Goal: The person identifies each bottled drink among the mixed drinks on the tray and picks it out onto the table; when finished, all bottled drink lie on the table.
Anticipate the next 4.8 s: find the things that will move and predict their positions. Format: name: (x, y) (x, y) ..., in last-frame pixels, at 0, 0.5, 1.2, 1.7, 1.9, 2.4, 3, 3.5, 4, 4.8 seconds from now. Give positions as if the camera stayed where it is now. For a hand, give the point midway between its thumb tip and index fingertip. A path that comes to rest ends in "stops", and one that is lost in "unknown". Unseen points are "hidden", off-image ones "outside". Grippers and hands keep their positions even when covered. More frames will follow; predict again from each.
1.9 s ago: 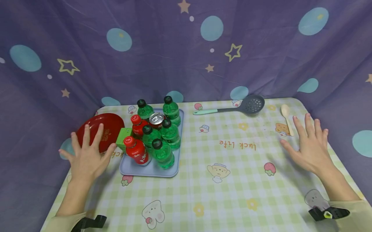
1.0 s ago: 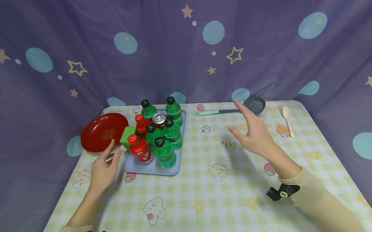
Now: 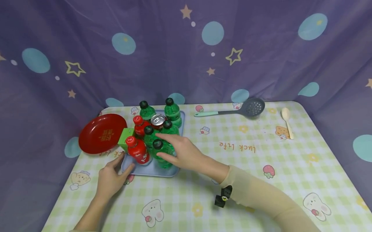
green soda bottle with black cap: (163, 155) (164, 155) (182, 140) (198, 124) (202, 120) (205, 116) (208, 113) stops
right hand: (152, 145) (151, 146) (172, 126) (190, 111) (194, 108) (198, 103) (202, 101) (202, 101) (193, 94) (165, 113)

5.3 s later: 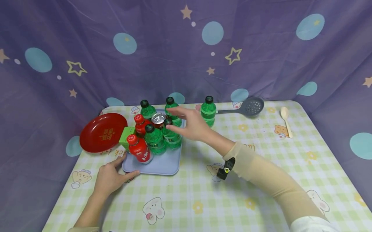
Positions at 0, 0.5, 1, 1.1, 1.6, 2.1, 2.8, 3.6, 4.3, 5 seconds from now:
green soda bottle with black cap: (171, 135) (171, 135) (171, 134) (171, 134) (171, 133) (181, 127) (213, 123) (231, 113) (230, 111) (229, 110)
right hand: (162, 119) (162, 124) (163, 128) (163, 129) (164, 130) (174, 123) (207, 119) (227, 108) stops

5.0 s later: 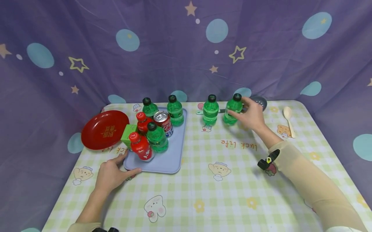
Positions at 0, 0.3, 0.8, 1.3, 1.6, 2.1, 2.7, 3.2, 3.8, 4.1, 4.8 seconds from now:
green soda bottle with black cap: (176, 111) (176, 111) (176, 111) (176, 111) (176, 111) (176, 111) (176, 110) (177, 109) (194, 84) (218, 73) (260, 80)
right hand: (229, 105) (230, 96) (215, 76) (190, 75) (179, 82) (168, 93) (168, 104) (170, 102) (188, 78) (213, 67) (260, 73)

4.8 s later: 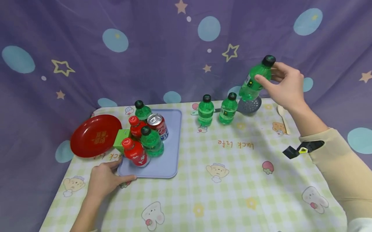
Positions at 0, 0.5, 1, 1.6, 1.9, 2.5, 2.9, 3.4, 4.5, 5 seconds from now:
green soda bottle with black cap: (256, 79) (258, 96) (254, 103) (252, 108) (253, 106) (252, 106) (257, 105) stops
right hand: (254, 71) (256, 89) (253, 96) (251, 101) (251, 99) (250, 99) (239, 78) (191, 80) (145, 117) (142, 124)

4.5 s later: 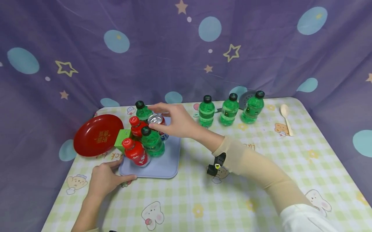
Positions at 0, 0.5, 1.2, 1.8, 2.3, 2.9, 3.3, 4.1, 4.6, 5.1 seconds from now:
green soda bottle with black cap: (153, 142) (153, 142) (152, 142) (160, 131) (189, 119) (228, 115) (248, 115) (274, 110) (278, 106) (275, 105)
right hand: (145, 118) (142, 124) (138, 133) (148, 120) (180, 107) (225, 102) (247, 101) (276, 93) (281, 89) (279, 89)

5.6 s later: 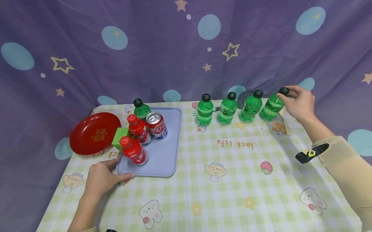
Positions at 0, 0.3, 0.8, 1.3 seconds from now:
right hand: (277, 89) (277, 90) (267, 72) (221, 59)

